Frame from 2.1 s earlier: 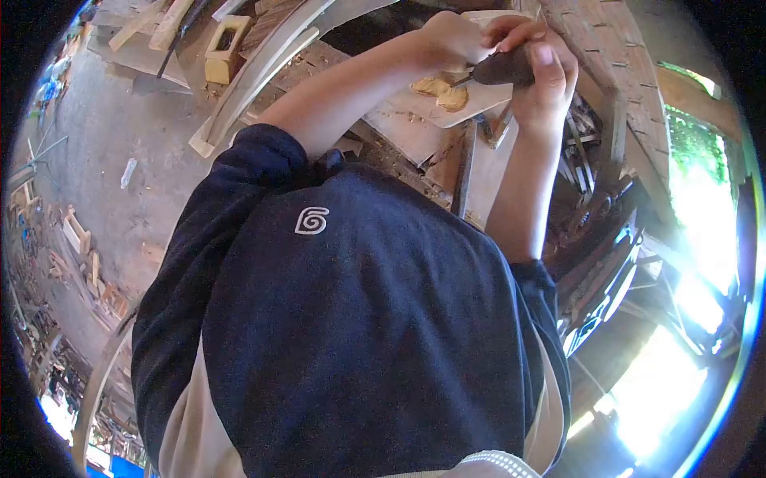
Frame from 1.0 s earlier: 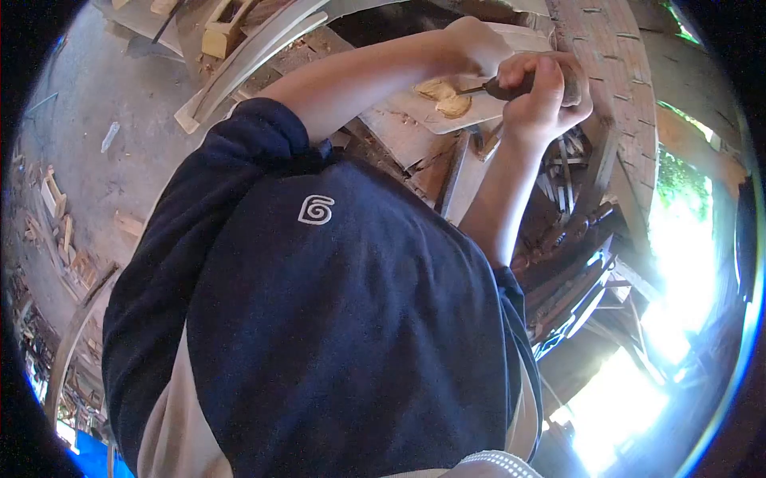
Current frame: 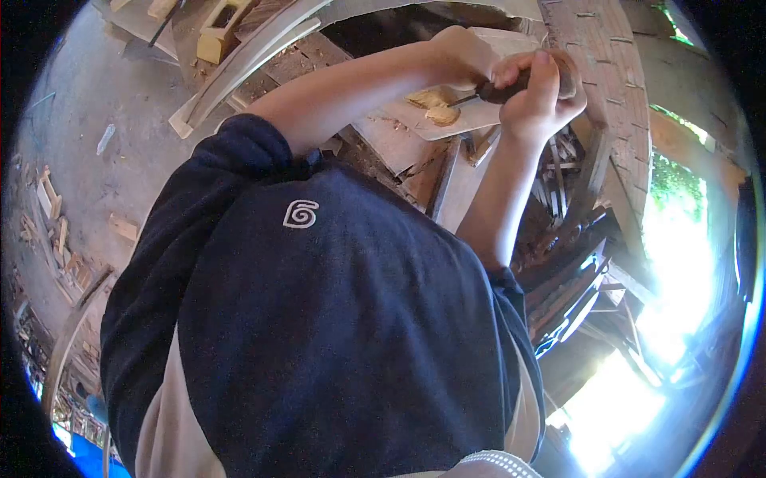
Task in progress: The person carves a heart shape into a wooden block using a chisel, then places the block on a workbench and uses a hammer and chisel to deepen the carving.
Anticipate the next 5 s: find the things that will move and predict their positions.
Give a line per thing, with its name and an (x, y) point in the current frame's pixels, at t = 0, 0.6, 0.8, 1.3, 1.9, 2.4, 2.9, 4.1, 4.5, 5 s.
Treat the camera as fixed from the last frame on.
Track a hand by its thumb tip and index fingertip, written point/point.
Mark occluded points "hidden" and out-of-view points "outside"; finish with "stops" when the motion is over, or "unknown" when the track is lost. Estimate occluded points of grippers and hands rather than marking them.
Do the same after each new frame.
dark-handled chisel: (491, 91) (495, 93) (506, 101) (511, 109) (514, 115) (510, 114) (525, 120) (522, 118) (516, 121) (499, 118)
left hand: (486, 79)/(475, 76) (479, 82)/(471, 78) (481, 74)/(470, 66) (495, 78)/(485, 71) (508, 88)/(486, 75) (492, 81)/(479, 76) (503, 81)/(488, 64) (487, 81)/(474, 73) (497, 74)/(472, 69) (476, 92)/(468, 81)
right hand: (543, 54)/(525, 61) (545, 54)/(527, 70) (551, 70)/(539, 73) (556, 101)/(538, 100) (549, 92)/(540, 95) (552, 101)/(538, 103) (582, 121)/(563, 114) (563, 102)/(550, 100) (559, 112)/(544, 110) (525, 93)/(516, 96)

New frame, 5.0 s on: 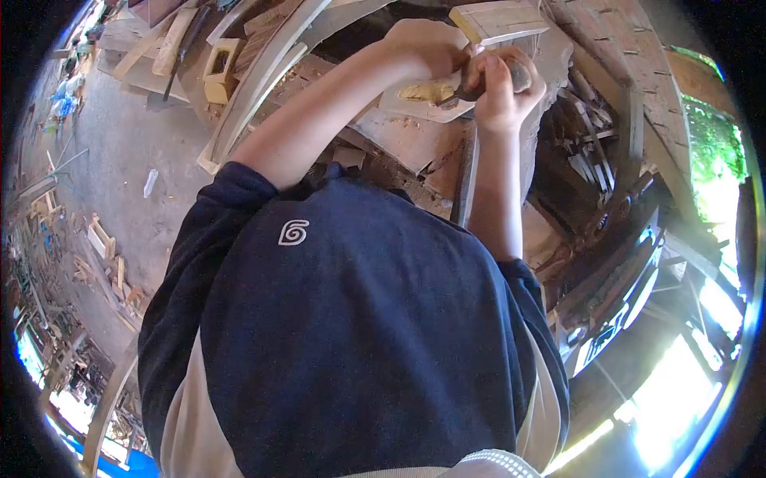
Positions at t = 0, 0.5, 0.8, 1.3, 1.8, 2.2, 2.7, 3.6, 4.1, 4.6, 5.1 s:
dark-handled chisel: (470, 87) (485, 94) (473, 91) (495, 149) (497, 98) (469, 93) (475, 85) (480, 82) (475, 78) (478, 74) (485, 59)
left hand: (458, 70)/(450, 62) (474, 55)/(450, 58) (467, 53)/(449, 58) (481, 43)/(439, 54) (478, 40)/(442, 48) (478, 42)/(452, 46) (478, 43)/(457, 44) (474, 38)/(448, 40) (473, 42)/(443, 47) (471, 35)/(444, 44) (471, 37)/(450, 36)
right hand: (487, 51)/(482, 59) (518, 72)/(507, 75) (513, 61)/(496, 68) (568, 155)/(550, 154) (582, 96)/(553, 87) (532, 83)/(511, 80) (533, 64)/(515, 67) (541, 70)/(524, 71) (528, 49)/(512, 56) (530, 34)/(515, 46) (536, 7)/(524, 28)

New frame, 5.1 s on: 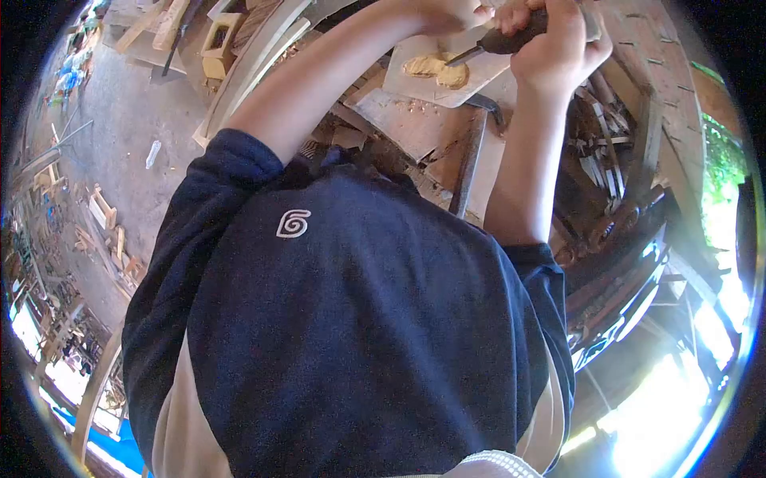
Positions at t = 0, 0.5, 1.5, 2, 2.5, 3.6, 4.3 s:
dark-handled chisel: (497, 42) (475, 43) (485, 32) (475, 32) (484, 34) (455, 79) (451, 78)
left hand: (485, 20)/(463, 18) (480, 22)/(461, 24) (479, 21)/(453, 23) (467, 33)/(449, 31) (479, 16)/(454, 19) (478, 38)/(473, 40) (480, 54)/(483, 45)
right hand: outside/(546, 11) outside/(514, 9) outside outside outside/(519, 4) (498, 33)/(485, 39) (503, 23)/(485, 49)

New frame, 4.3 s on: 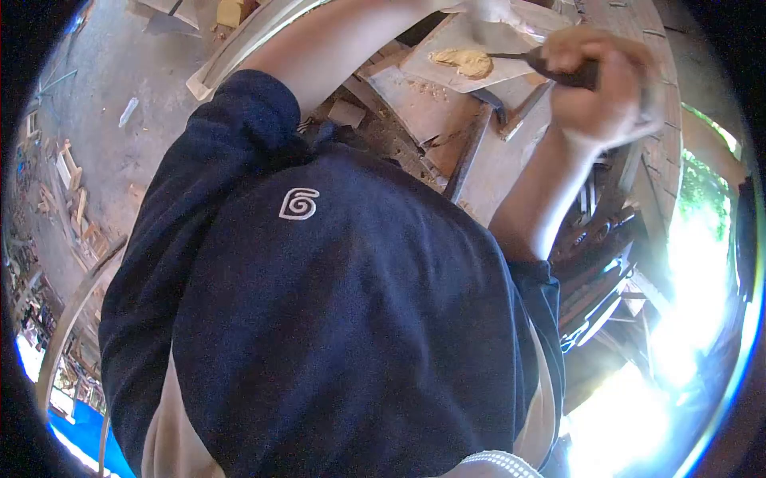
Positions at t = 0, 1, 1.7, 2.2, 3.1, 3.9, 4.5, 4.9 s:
dark-handled chisel: (542, 61) (530, 89) (499, 204) (468, 214) (422, 160) (417, 110) (417, 92) (425, 87)
wooden block with carved heart: (464, 61) (468, 59) (418, 69) (422, 93) (357, 65) (355, 32) stops
claw hammer: (468, 149) (468, 149) (468, 149) (468, 149) (468, 149) (468, 149) (468, 149) (460, 174)
left hand: (516, 55)/(516, 48) (529, 30)/(500, 27) (394, 50)/(374, 47) (374, 104)/(336, 104) (320, 98)/(322, 110) (379, 108)/(365, 73) (436, 122)/(445, 114) (447, 115)/(453, 104)
right hand: (596, 39)/(578, 50) (576, 87)/(563, 85) (542, 249)/(535, 239) (481, 253)/(469, 254) (428, 217)/(426, 208) (451, 139)/(438, 146) (471, 155)/(486, 164) (460, 164)/(456, 164)

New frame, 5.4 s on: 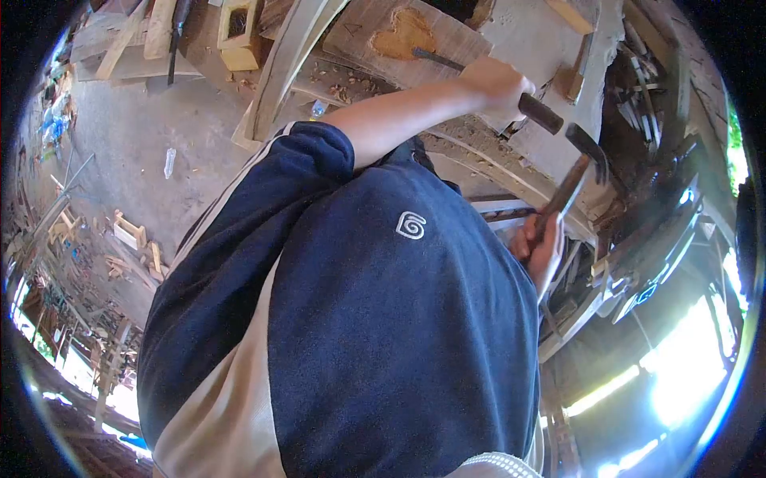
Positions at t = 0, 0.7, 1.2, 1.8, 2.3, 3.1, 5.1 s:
dark-handled chisel: (493, 86) (483, 80) (477, 85) (484, 82) (476, 80) (476, 75) (484, 75)
claw hammer: (567, 189) (570, 193) (581, 209) (570, 195) (555, 176) (576, 208) hidden
left hand: (520, 113)/(520, 102) (514, 110)/(511, 96) (504, 114)/(502, 102) (513, 112)/(512, 99) (505, 109)/(502, 99) (503, 104)/(505, 93) (511, 93)/(522, 82)
right hand: (558, 214)/(543, 213) (556, 214)/(544, 217) (572, 221)/(557, 221) (558, 217)/(544, 219) (543, 204)/(533, 208) (555, 217)/(543, 221) unknown

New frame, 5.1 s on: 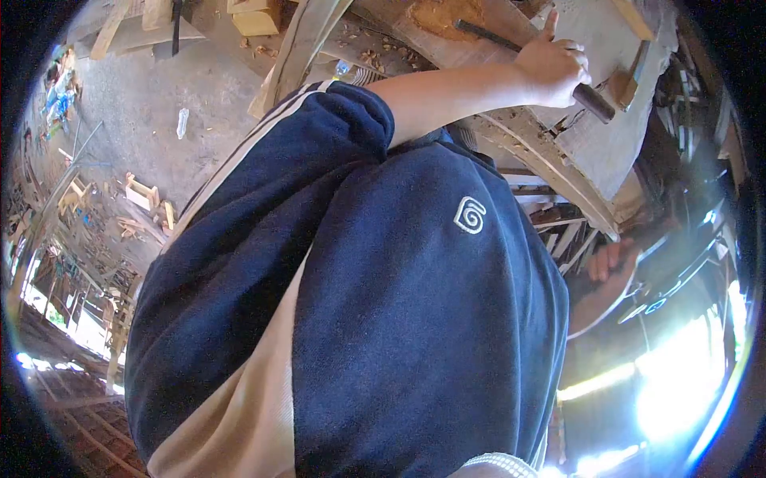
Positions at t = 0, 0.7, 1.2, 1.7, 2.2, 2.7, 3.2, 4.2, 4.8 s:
dark-handled chisel: (541, 65) (524, 43) (539, 74) (539, 64) (529, 57) (550, 70) (534, 76) (528, 68) (531, 65)
claw hammer: hidden (631, 191) (630, 195) (628, 200) (639, 210) (638, 227) (606, 213) (587, 216) (578, 188)
left hand: (568, 91)/(581, 82) (556, 71)/(566, 58) (569, 109)/(578, 102) (570, 94)/(584, 87) (565, 84)/(578, 77) (579, 111)/(589, 102) (558, 126)/(570, 116) (557, 117)/(562, 109) (554, 111)/(564, 102)

